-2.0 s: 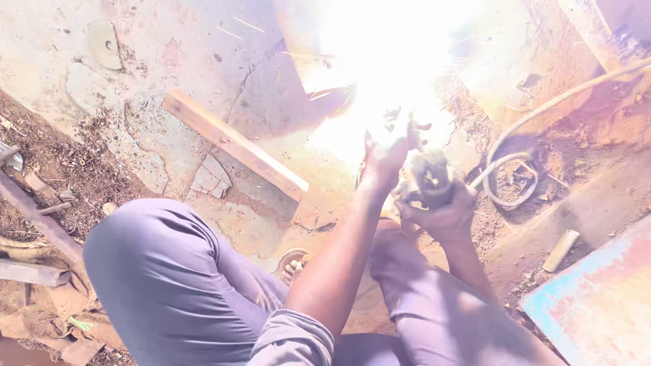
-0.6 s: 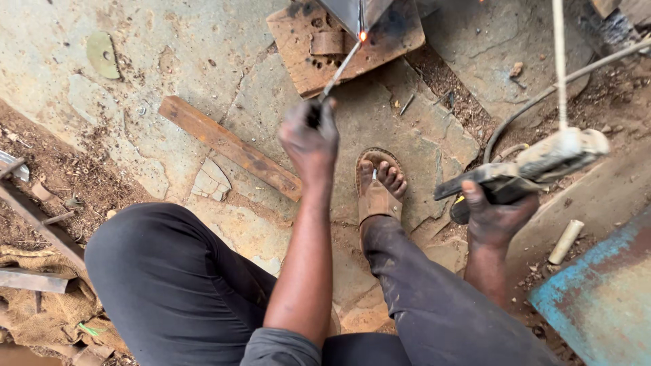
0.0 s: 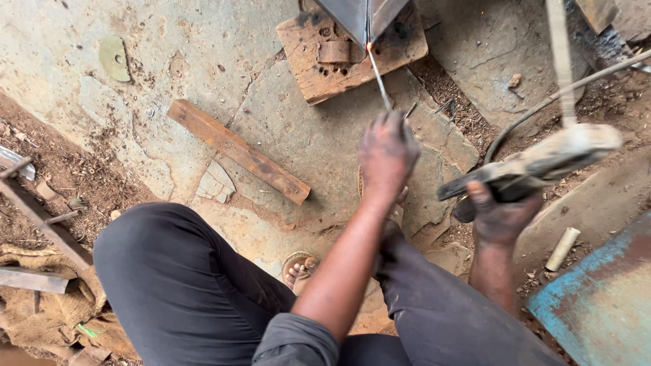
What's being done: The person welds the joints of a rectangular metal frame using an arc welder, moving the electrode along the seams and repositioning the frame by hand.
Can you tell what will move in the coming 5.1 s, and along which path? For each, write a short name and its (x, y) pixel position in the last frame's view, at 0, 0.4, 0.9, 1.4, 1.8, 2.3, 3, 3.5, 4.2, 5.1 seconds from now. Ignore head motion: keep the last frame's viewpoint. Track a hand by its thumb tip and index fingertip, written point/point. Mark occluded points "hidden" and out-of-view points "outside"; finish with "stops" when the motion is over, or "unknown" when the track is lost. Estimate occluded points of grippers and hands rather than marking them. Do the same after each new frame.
welding electrode holder with electrode: (534, 165) (502, 170) (561, 174) (524, 163) (538, 166) (491, 166) (508, 151) (481, 163) (444, 144) (427, 136)
thin metal rod: (379, 80) (352, 55) (390, 67) (362, 80) (364, 69) (365, 71) (364, 79) (363, 84) (368, 62) (361, 87)
left hand: (403, 124)/(403, 109) (321, 70)/(322, 56) (427, 106)/(438, 96) (348, 123)/(347, 123) (373, 97)/(375, 117) (368, 104)/(368, 117) (376, 22)/(368, 11) (367, 128)/(371, 129) (370, 102)/(371, 107) (364, 125)/(368, 129)
right hand: (475, 178)/(495, 171) (449, 192)/(478, 170) (508, 180)/(538, 170) (468, 187)/(498, 164) (477, 188)/(507, 166) (439, 193)/(468, 166) (455, 178)/(494, 148) (428, 197)/(471, 151) (405, 175)/(437, 141) (392, 168)/(423, 138)

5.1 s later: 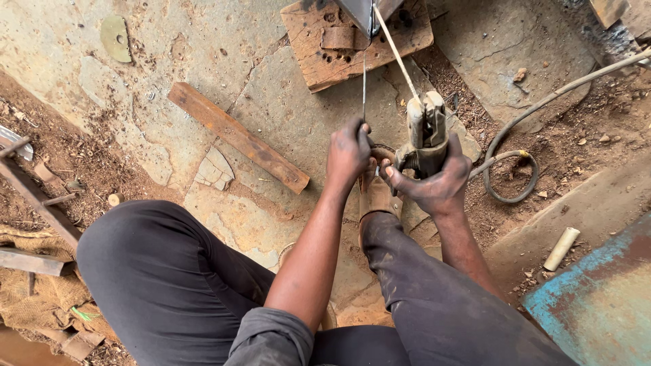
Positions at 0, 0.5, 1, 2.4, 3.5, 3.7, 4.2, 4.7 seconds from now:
welding electrode holder with electrode: (426, 137) (423, 121) (421, 118) (424, 137) (421, 172) stops
thin metal rod: (364, 87) (347, 108) (312, 119) (319, 115) stops
left hand: (365, 125)/(369, 130) (350, 139)/(351, 138) (318, 148)/(314, 143) (324, 149)/(318, 146) stops
right hand: (391, 166)/(422, 139) (386, 153)/(418, 125) (386, 150)/(417, 122) (387, 165)/(416, 138) (389, 200)/(419, 170) stops

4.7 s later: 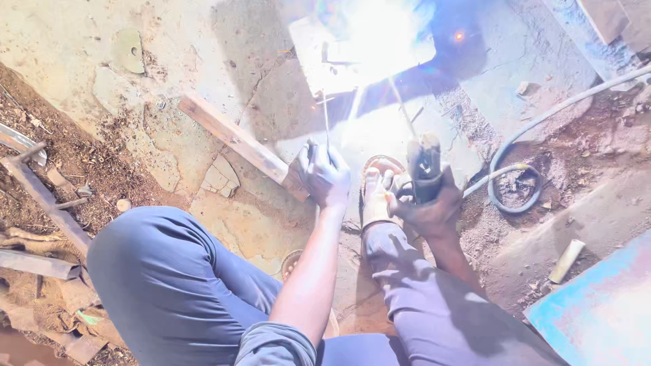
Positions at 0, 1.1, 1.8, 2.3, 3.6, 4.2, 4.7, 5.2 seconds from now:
welding electrode holder with electrode: (425, 170) (423, 172) (430, 164) (420, 138) (423, 134) (423, 128) (417, 120) (421, 120)
thin metal rod: (327, 118) (326, 119) (329, 119) (331, 123) (330, 120) (332, 132) stops
left hand: (331, 150)/(325, 144) (332, 149)/(328, 148) (336, 150)/(332, 151) (336, 153)/(333, 153) (342, 151)/(331, 141) (386, 165)/(388, 148) (382, 158)/(386, 142) (383, 157)/(384, 143)
right hand: (391, 196)/(418, 169) (389, 196)/(418, 173) (391, 188)/(423, 160) (385, 167)/(417, 145) (388, 163)/(419, 139) (388, 157)/(417, 134) (385, 149)/(416, 128) (385, 148)/(416, 124)

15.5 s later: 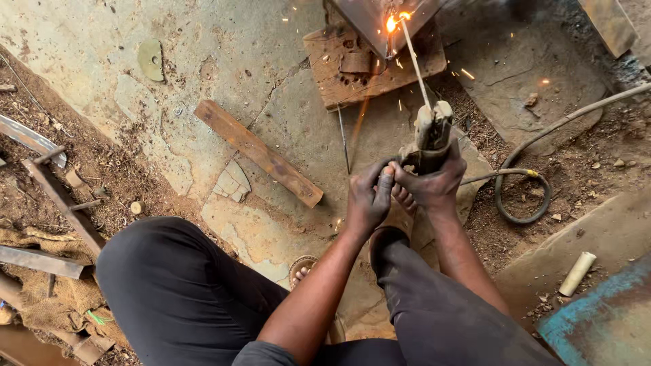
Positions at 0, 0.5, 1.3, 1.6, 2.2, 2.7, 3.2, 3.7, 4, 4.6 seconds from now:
right hand: (393, 161)/(422, 138) (390, 164)/(417, 145) (390, 164)/(417, 144) (389, 163)/(418, 144) (394, 170)/(417, 151) (390, 172)/(419, 154) (390, 171)/(420, 153) (393, 170)/(422, 149) (387, 166)/(416, 148) (390, 164)/(414, 145)

